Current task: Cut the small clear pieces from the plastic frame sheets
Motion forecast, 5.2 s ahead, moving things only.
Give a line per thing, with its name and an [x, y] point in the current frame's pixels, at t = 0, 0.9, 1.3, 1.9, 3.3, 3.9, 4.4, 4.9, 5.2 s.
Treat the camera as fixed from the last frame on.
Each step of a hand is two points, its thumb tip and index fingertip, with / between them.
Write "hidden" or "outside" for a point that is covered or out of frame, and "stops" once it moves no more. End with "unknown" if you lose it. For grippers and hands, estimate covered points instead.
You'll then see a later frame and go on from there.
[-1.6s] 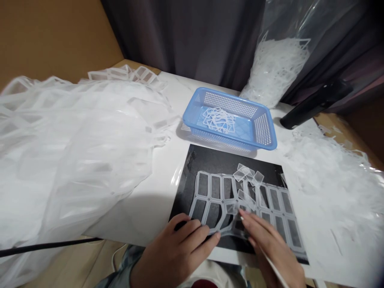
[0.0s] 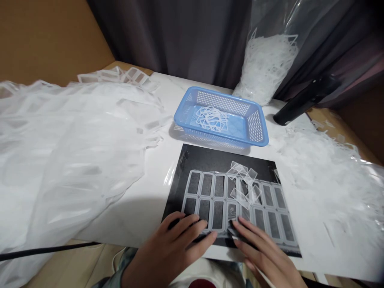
translucent plastic frame sheet: [238, 206] [238, 207] [235, 205] [234, 211] [220, 192] [223, 187] stops
white-handled craft knife: [262, 274] [248, 265] [259, 272] [379, 286] [255, 176] [252, 185] [254, 187] [253, 194] [256, 197]
left hand: [205, 246]/[214, 234] [198, 242]/[216, 235] [191, 239]/[214, 230] [182, 241]/[193, 213] [217, 224]/[223, 196] [215, 216]/[224, 192] stops
right hand: [247, 264]/[234, 242] [238, 284]/[226, 239] [244, 256]/[233, 236] [350, 254]/[340, 227] [238, 177]/[229, 174] [231, 184]/[231, 191] [233, 185]/[230, 191] [232, 188]/[226, 191] [239, 182]/[229, 182]

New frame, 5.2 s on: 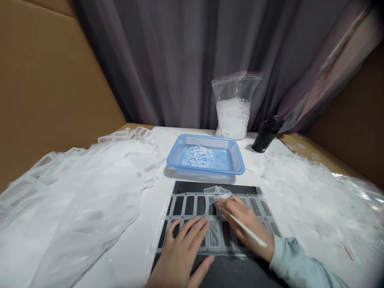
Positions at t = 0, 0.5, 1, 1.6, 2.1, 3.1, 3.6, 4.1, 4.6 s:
white-handled craft knife: [241, 225] [250, 212] [241, 234] [243, 235] [241, 283] [246, 245] [246, 275] outside [244, 281]
left hand: [209, 255]/[213, 225] [208, 255]/[213, 249] [210, 256]/[212, 257] [209, 256]/[211, 258] [208, 252]/[208, 262] [207, 253]/[205, 263] stops
right hand: [225, 211]/[216, 212] [227, 216]/[230, 224] [218, 241]/[218, 249] [219, 241]/[219, 251] [219, 261]/[211, 261] [220, 245]/[220, 255] [222, 255]/[213, 255] [222, 262]/[213, 255] [225, 249]/[216, 242]

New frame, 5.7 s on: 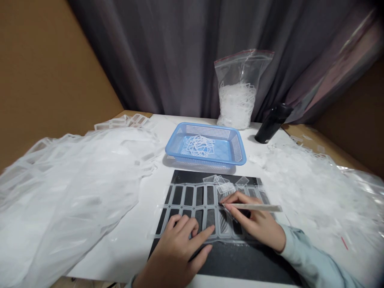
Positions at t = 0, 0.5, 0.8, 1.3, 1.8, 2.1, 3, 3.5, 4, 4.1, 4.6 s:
white-handled craft knife: [251, 207] [251, 215] [248, 233] [279, 200] [251, 222] [253, 225] [247, 279] [286, 199] [265, 205] [265, 206] [265, 239]
left hand: [208, 242]/[215, 229] [207, 241]/[215, 230] [209, 243]/[214, 231] [207, 241]/[215, 232] [212, 253]/[222, 241] [212, 252]/[221, 241] [212, 253]/[217, 247] [211, 252]/[221, 243] [211, 255]/[220, 247] [210, 256]/[218, 246] [209, 262]/[222, 236]
right hand: [228, 206]/[225, 208] [228, 209]/[224, 211] [226, 212]/[222, 216] [248, 187]/[247, 188] [229, 231]/[233, 237] [229, 231]/[232, 238] [229, 250]/[224, 251] [253, 192]/[253, 195] [239, 205]/[237, 207] [239, 206]/[237, 208] [240, 215]/[233, 218]

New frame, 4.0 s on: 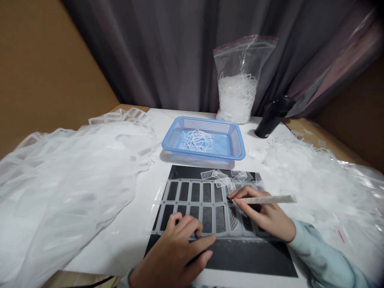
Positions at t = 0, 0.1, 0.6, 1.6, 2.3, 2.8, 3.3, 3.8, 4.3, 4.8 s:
white-handled craft knife: [263, 200] [263, 201] [262, 233] [313, 204] [262, 217] [265, 225] [278, 270] [296, 201] [277, 196] [277, 199]
left hand: [208, 249]/[217, 241] [207, 250]/[215, 240] [206, 256]/[219, 230] [208, 263]/[219, 231] [223, 284]/[233, 246] [225, 280]/[234, 247] [236, 283]/[238, 250] [234, 283]/[237, 248] [234, 282]/[235, 251] [232, 278]/[234, 249]
right hand: [237, 200]/[235, 203] [237, 201]/[235, 204] [237, 210]/[230, 213] [271, 180]/[269, 173] [239, 224]/[246, 233] [240, 228]/[244, 236] [240, 233]/[243, 241] [262, 189]/[263, 195] [249, 197]/[249, 204] [249, 199]/[248, 204]

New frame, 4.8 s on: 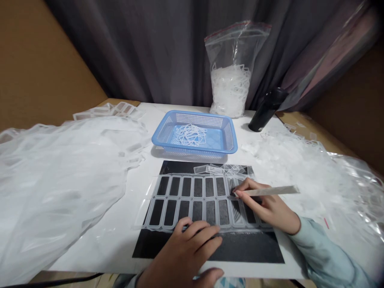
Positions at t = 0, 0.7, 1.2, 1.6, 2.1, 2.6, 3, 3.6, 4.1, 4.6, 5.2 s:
white-handled craft knife: [266, 191] [265, 193] [265, 215] [275, 205] [294, 179] [274, 184] [275, 192] [298, 184] [295, 175] [280, 181] [281, 192]
right hand: [239, 192]/[238, 197] [239, 193]/[238, 199] [238, 199]/[235, 203] [249, 185]/[246, 184] [264, 172]/[263, 174] [248, 188]/[247, 194] [250, 194]/[248, 197] [268, 172]/[266, 173] [264, 177]/[264, 182] [256, 186]/[253, 190] [257, 189]/[250, 190]

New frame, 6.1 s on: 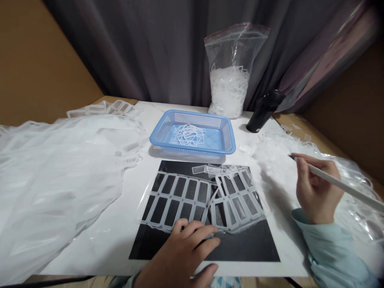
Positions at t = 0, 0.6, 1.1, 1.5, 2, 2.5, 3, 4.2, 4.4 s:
white-handled craft knife: [340, 184] [282, 179] [281, 182] [279, 187] [281, 186] [287, 183] [263, 205] [279, 207] [295, 194]
right hand: [297, 162]/[295, 162] [258, 182]/[255, 187] [257, 185]/[252, 188] [257, 185]/[252, 185] [260, 180]/[255, 180] [264, 176]/[260, 176] [239, 216]/[239, 220] [247, 196]/[239, 193] [261, 180]/[255, 173]

